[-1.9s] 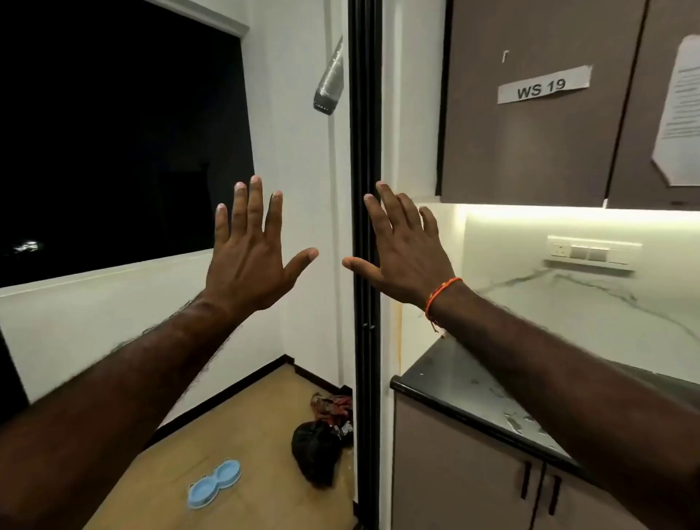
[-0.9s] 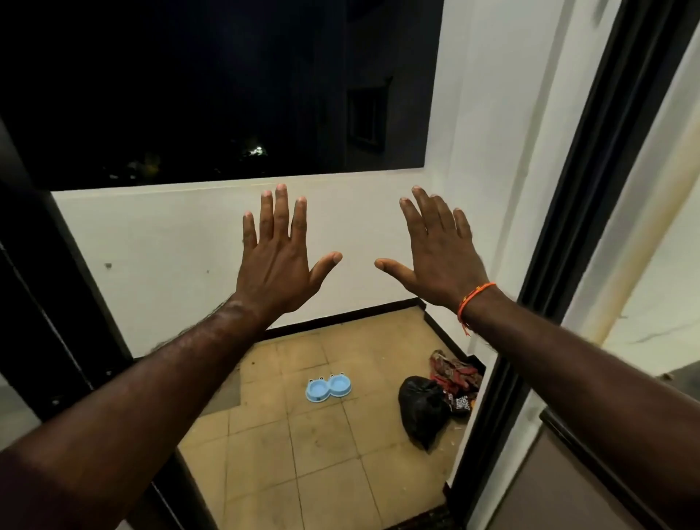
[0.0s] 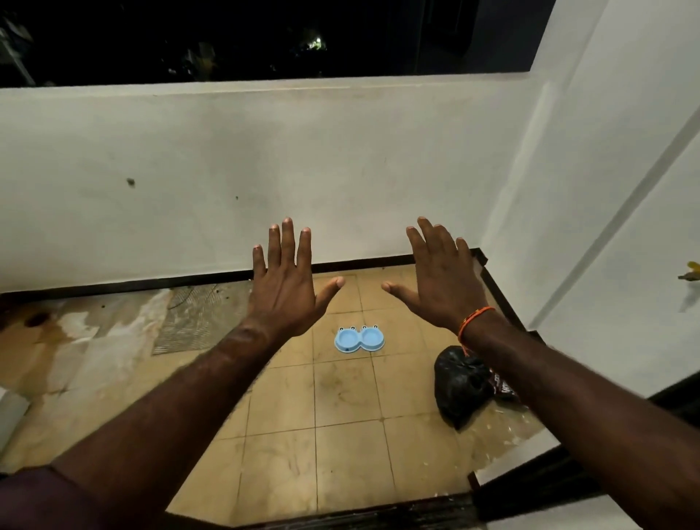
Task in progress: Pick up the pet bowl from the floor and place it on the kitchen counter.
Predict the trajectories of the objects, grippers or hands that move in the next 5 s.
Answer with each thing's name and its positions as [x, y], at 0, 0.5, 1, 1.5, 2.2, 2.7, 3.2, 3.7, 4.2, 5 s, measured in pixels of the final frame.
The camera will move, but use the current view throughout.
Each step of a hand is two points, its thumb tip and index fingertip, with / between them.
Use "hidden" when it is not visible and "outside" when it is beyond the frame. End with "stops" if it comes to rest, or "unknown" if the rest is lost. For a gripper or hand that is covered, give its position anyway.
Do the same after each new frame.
blue double pet bowl: [360, 339] [360, 339] [360, 339] [360, 339] [358, 338] [360, 305] [373, 214] [418, 162] [498, 162] [504, 248]
left hand: [340, 275]/[302, 227] [336, 262]/[308, 235] [332, 279]/[317, 263] [335, 324]/[327, 308] [345, 348]/[337, 326] [344, 311]/[336, 290] [350, 198]/[346, 194] [387, 133]/[388, 135] [473, 120]/[477, 122] [555, 182]/[560, 198]
right hand: [386, 281]/[414, 229] [368, 267]/[386, 235] [374, 287]/[380, 265] [369, 323]/[374, 301] [367, 346]/[374, 324] [370, 312]/[383, 293] [380, 219]/[399, 205] [452, 144]/[457, 141] [548, 146]/[553, 143] [477, 239]/[495, 248]

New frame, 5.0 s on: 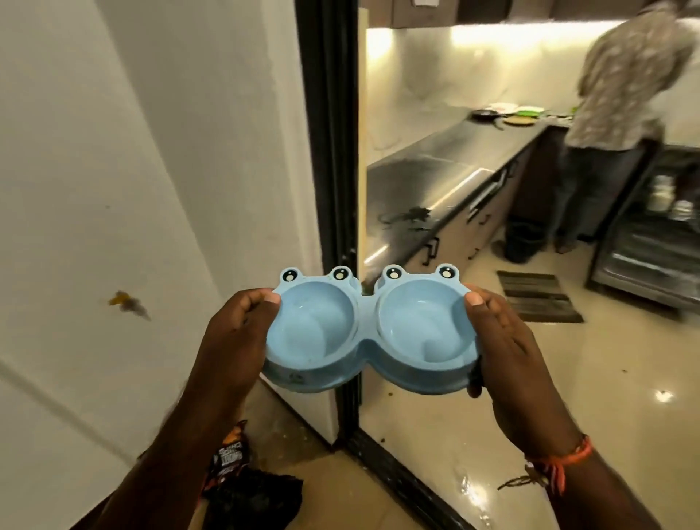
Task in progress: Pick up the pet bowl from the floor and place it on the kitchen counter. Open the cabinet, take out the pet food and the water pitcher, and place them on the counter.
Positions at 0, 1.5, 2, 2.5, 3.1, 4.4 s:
blue double pet bowl: [369, 330] [527, 211] [534, 172] [498, 142] [434, 154] [443, 151]
left hand: [269, 296]/[282, 296] [469, 188]/[472, 193] [486, 161]/[485, 164] [456, 142]/[457, 143] [402, 165]/[400, 162] [423, 126]/[394, 106]
right hand: [474, 294]/[450, 293] [593, 210]/[586, 212] [583, 171]/[577, 173] [522, 143]/[521, 142] [441, 155]/[437, 154] [413, 132]/[409, 106]

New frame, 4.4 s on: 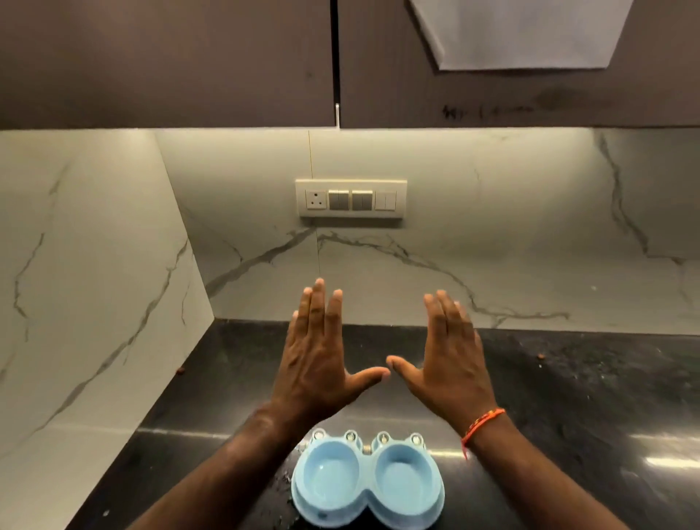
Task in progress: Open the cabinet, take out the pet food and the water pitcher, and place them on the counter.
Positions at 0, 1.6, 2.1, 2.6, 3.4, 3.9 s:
brown cabinet door with paper sheet: [520, 63] outside hidden hidden hidden hidden
left hand: [388, 369]/[334, 290] outside unknown
right hand: [389, 360]/[429, 297] [514, 146]/outside unknown

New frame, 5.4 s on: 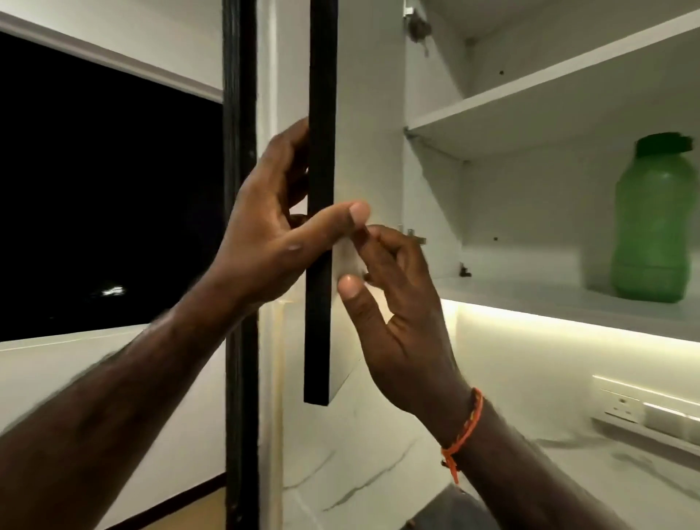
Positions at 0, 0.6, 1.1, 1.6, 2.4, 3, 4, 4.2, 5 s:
brown cabinet door labeled WS 19: [355, 175] [295, 169] [290, 173] [442, 185] stops
left hand: [365, 200]/[323, 130] [190, 225]/[173, 149] [260, 242]/[230, 177] [494, 255]/[439, 179] outside outside outside outside unknown
right hand: [350, 276]/[351, 219] [204, 290]/[246, 227] [255, 301]/[273, 242] [503, 311]/[536, 233] outside outside outside unknown

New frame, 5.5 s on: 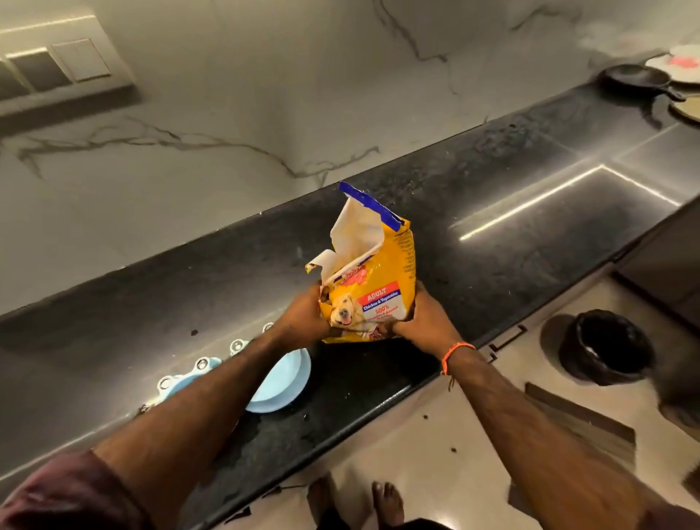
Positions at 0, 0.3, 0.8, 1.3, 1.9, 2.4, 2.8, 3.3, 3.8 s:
yellow pet food bag: [369, 279] [368, 276] [356, 273] stops
left hand: [355, 331]/[343, 287] [348, 320]/[321, 250] [175, 27]/outside unknown
right hand: [383, 330]/[394, 290] [372, 308]/[413, 245] [216, 50]/outside unknown

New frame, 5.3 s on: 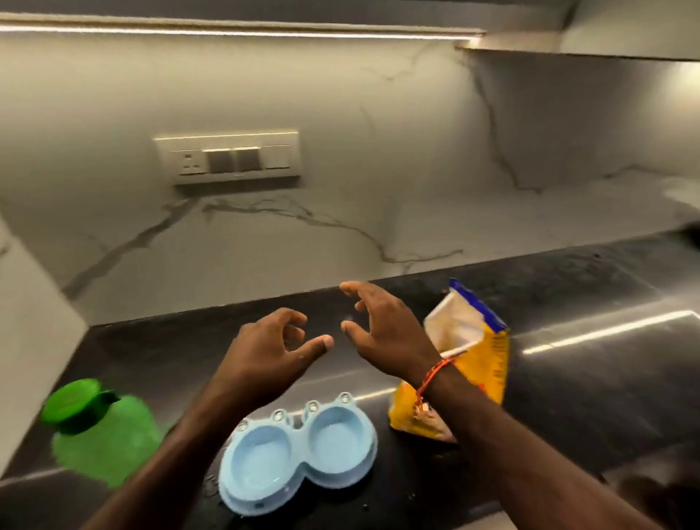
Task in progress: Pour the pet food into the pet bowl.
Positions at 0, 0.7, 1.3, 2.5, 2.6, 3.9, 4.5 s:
yellow pet food bag: [459, 366] [456, 376] [453, 375] [446, 380] stops
handful of brown kibble: hidden hidden hidden [421, 378] [426, 373] [326, 450] [336, 439]
left hand: [333, 339]/[309, 319] [417, 354]/[423, 359] [404, 372]/[408, 366] [382, 365]/[385, 353] [375, 361]/[378, 351] [301, 419]/[317, 410] [328, 390]/[338, 394]
right hand: [343, 323]/[341, 284] [428, 377]/[435, 372] [408, 370]/[430, 355] [414, 364]/[421, 365] [419, 352]/[423, 361] [335, 439]/[314, 446] [406, 336]/[389, 342]

